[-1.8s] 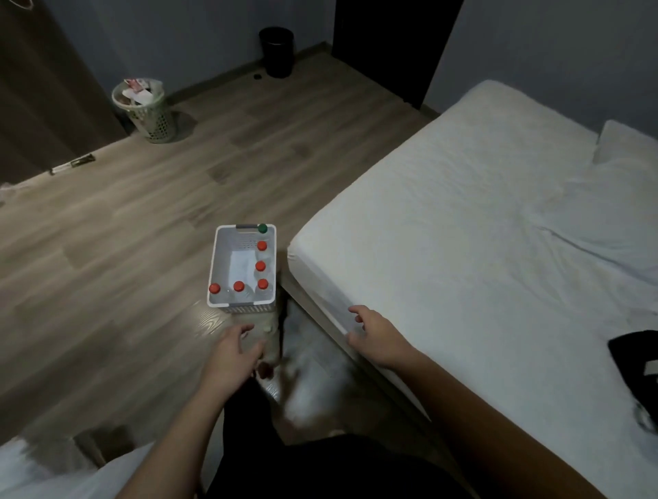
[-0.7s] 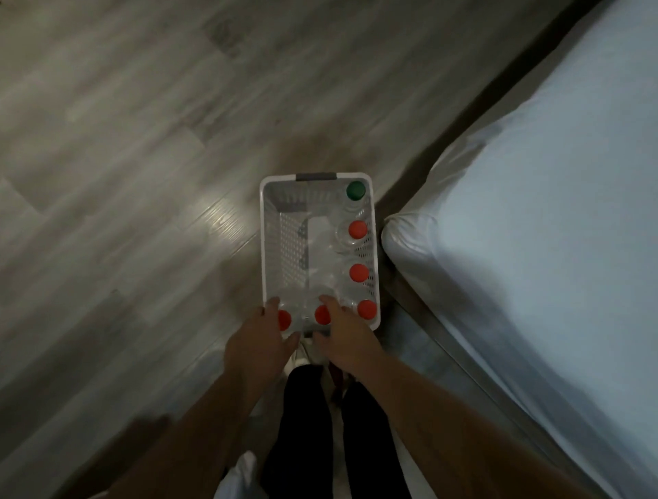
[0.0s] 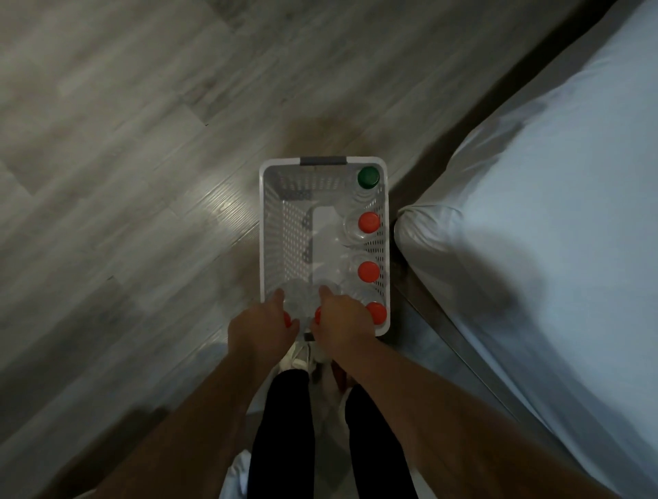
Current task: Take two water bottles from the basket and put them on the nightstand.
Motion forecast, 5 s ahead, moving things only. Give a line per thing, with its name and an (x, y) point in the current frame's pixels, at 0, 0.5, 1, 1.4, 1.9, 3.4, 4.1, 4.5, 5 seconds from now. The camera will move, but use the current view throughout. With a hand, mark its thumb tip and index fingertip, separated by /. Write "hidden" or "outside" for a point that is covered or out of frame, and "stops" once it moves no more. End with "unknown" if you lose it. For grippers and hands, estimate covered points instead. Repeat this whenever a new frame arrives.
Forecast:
clear water bottle with red cap: (292, 310) (289, 307) (260, 432) outside outside outside outside outside outside
clear water bottle with red cap: (324, 306) (327, 309) (423, 487) outside outside outside outside outside outside
left hand: (298, 310)/(281, 280) (296, 304)/(281, 286) (253, 487)/(239, 422) outside outside unknown
right hand: (313, 312)/(317, 292) (327, 313)/(333, 296) outside/(462, 482) outside outside unknown

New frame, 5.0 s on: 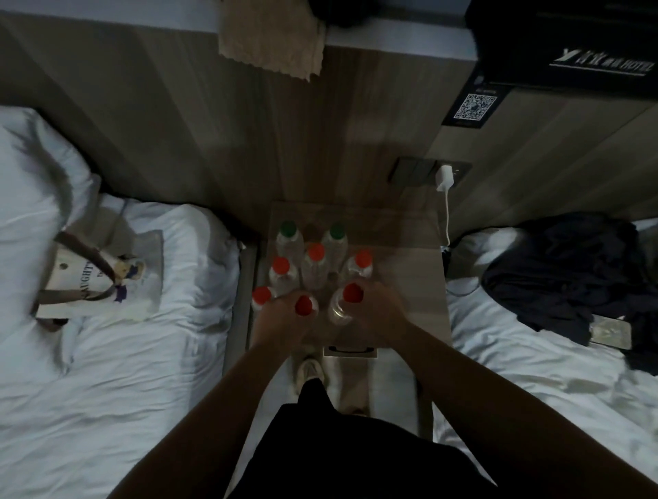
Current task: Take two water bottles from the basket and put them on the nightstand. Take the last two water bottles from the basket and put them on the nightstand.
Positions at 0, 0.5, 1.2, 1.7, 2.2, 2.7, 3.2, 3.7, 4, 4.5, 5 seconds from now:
clear water bottle with red cap: (344, 303) (337, 290) stops
left hand: (317, 307)/(312, 298) (313, 296)/(309, 287) (308, 387)/(299, 376) outside outside outside unknown
right hand: (338, 304)/(344, 292) (330, 291)/(333, 281) (379, 359)/(374, 356) outside outside outside outside unknown

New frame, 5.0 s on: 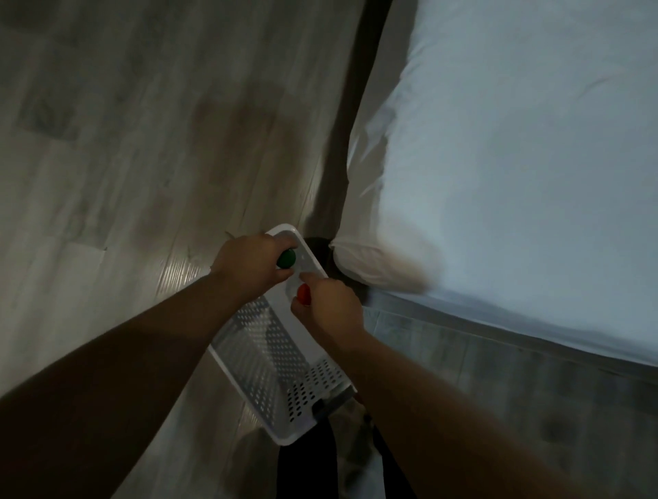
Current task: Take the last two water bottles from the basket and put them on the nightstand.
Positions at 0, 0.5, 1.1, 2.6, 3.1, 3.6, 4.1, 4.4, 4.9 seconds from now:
clear water bottle with green cap: (286, 263) (281, 288) outside outside outside outside outside outside outside
clear water bottle with red cap: (301, 294) (348, 323) outside outside outside outside outside outside outside
left hand: (294, 264)/(298, 238) (298, 291)/(294, 255) unknown
right hand: (295, 295)/(299, 279) (338, 327)/(337, 296) outside outside outside outside outside outside outside

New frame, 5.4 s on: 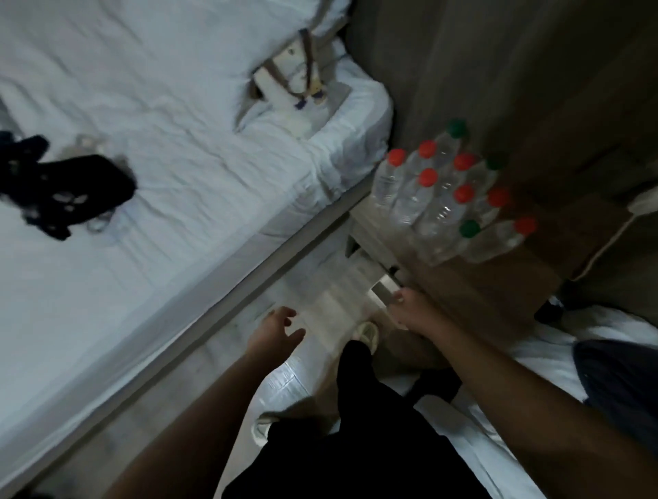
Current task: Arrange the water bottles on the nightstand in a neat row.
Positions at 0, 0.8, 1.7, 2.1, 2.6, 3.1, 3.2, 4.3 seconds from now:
left hand: (304, 329)/(295, 313) outside outside outside outside outside outside outside
right hand: (383, 308)/(389, 300) outside/(75, 498) outside outside outside outside outside outside

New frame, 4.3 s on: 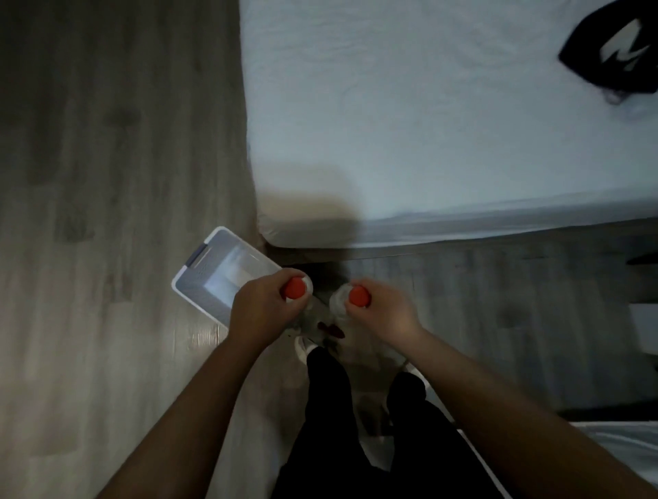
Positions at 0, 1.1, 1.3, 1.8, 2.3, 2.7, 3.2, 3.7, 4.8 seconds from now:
clear water bottle with red cap: (297, 291) outside outside outside outside outside outside outside outside
clear water bottle with red cap: (347, 300) outside outside outside outside outside outside outside outside
left hand: (310, 291)/(305, 273) outside outside outside outside outside outside outside outside
right hand: (345, 302)/(347, 287) outside outside outside outside outside outside outside outside

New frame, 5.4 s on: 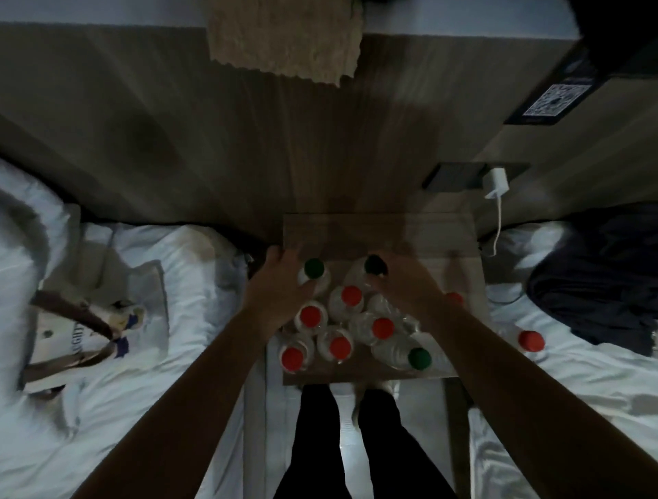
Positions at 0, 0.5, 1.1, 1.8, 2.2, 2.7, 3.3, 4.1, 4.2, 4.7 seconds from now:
clear water bottle with green cap: (314, 276) (321, 273) (295, 218) (294, 197) (292, 198) (292, 199) (288, 202) stops
clear water bottle with green cap: (366, 273) (364, 269) (335, 219) (322, 198) stops
left hand: (319, 276)/(303, 236) (338, 271)/(331, 260) (307, 209)/(296, 200) (306, 182)/(291, 186) (305, 187)/(292, 183) (300, 188)/(286, 171) (321, 234)/(311, 222) (432, 365)/(412, 342) (435, 363)/(415, 336) (437, 358)/(418, 338)
right hand: (365, 274)/(367, 255) (354, 267)/(359, 261) (329, 205)/(332, 201) (309, 184)/(322, 183) (311, 186)/(319, 183) (309, 185)/(321, 180) (395, 241)/(394, 231) (464, 371)/(457, 349) (460, 373)/(457, 350) (458, 368)/(454, 350)

